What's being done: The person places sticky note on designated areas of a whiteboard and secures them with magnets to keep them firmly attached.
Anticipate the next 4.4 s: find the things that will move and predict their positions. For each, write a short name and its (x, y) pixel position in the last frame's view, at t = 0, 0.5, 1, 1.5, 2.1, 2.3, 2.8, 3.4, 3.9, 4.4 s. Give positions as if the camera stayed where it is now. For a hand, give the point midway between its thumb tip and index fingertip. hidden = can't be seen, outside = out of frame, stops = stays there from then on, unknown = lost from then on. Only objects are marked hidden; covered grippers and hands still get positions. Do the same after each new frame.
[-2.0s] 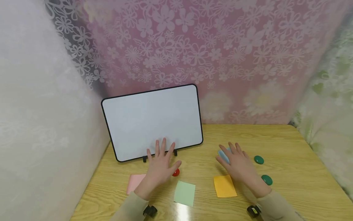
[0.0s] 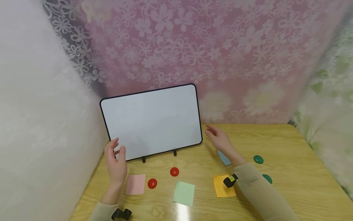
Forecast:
black-framed whiteboard on stand: (152, 123) (152, 123) (152, 123) (153, 123) (153, 124) (153, 124) (154, 124) (161, 122) (168, 120) (173, 119)
left hand: (126, 143) (115, 141) (116, 143) (116, 145) (117, 148) (116, 148) (117, 147) (124, 143) (130, 139) (136, 136)
right hand: (210, 128) (208, 123) (205, 121) (203, 123) (204, 124) (204, 124) (205, 124) (212, 125) (218, 126) (223, 127)

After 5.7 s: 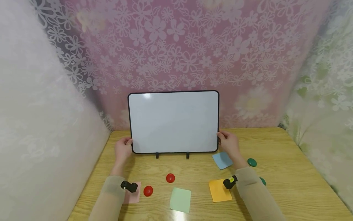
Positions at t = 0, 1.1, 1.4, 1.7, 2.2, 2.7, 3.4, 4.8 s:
left hand: (136, 139) (136, 139) (135, 148) (135, 157) (134, 168) (132, 175) (130, 183) (130, 186)
right hand: (222, 132) (222, 131) (221, 132) (223, 135) (229, 144) (238, 147) (251, 155) (253, 160)

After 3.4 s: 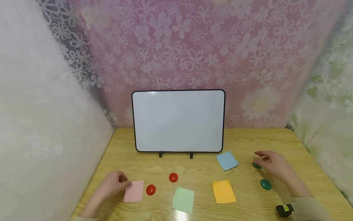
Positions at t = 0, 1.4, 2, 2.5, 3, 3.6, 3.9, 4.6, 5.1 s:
pink sticky note: (133, 191) (130, 194) (130, 193) (131, 192) (132, 190) (135, 185) (137, 181) (140, 170) (145, 164)
round green magnet: (257, 165) (257, 163) (257, 163) (257, 163) (258, 164) (258, 163) (256, 161) (246, 154) (237, 151)
left hand: (133, 181) (133, 185) (131, 184) (132, 185) (132, 183) (136, 179) (136, 175) (138, 165) (143, 160)
right hand: (257, 156) (259, 162) (259, 162) (260, 163) (259, 163) (259, 162) (258, 160) (248, 155) (239, 151)

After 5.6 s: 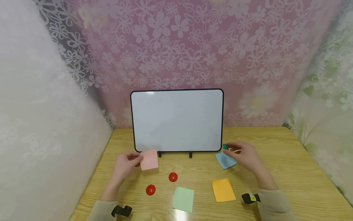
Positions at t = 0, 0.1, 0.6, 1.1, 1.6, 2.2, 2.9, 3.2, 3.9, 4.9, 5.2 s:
pink sticky note: (149, 160) (150, 159) (153, 155) (155, 151) (157, 149) (158, 147) (156, 139) (156, 135) (157, 123) (158, 116) (158, 116)
round green magnet: (226, 147) (223, 147) (211, 144) (201, 140) (193, 140) (186, 135) (183, 129) (181, 127) (170, 120) (159, 110) (159, 110)
left hand: (147, 156) (147, 155) (151, 151) (153, 147) (156, 145) (156, 143) (154, 135) (155, 132) (154, 120) (157, 112) (157, 112)
right hand: (228, 147) (226, 147) (213, 145) (203, 142) (195, 141) (189, 137) (185, 130) (183, 129) (173, 122) (163, 111) (163, 110)

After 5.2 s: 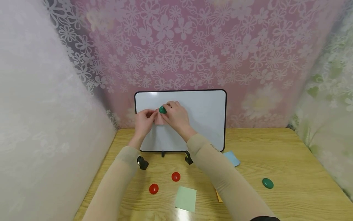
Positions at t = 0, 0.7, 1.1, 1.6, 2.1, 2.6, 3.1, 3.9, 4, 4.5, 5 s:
left hand: (160, 112) (160, 112) (160, 113) (159, 118) (161, 125) (165, 139) (167, 152) (168, 166) (168, 167) (164, 173) (161, 178)
right hand: (166, 110) (166, 109) (167, 111) (169, 114) (178, 120) (186, 132) (195, 141) (211, 150) (212, 150) (218, 152) (229, 158)

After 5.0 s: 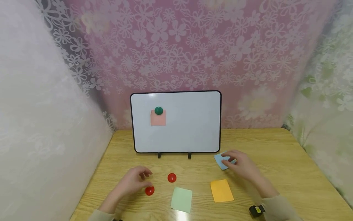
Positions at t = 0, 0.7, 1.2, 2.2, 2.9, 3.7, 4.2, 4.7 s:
left hand: (156, 179) (153, 191) (153, 194) (155, 191) (160, 190) (179, 190) stops
right hand: (224, 158) (249, 171) (261, 181) (263, 182) stops

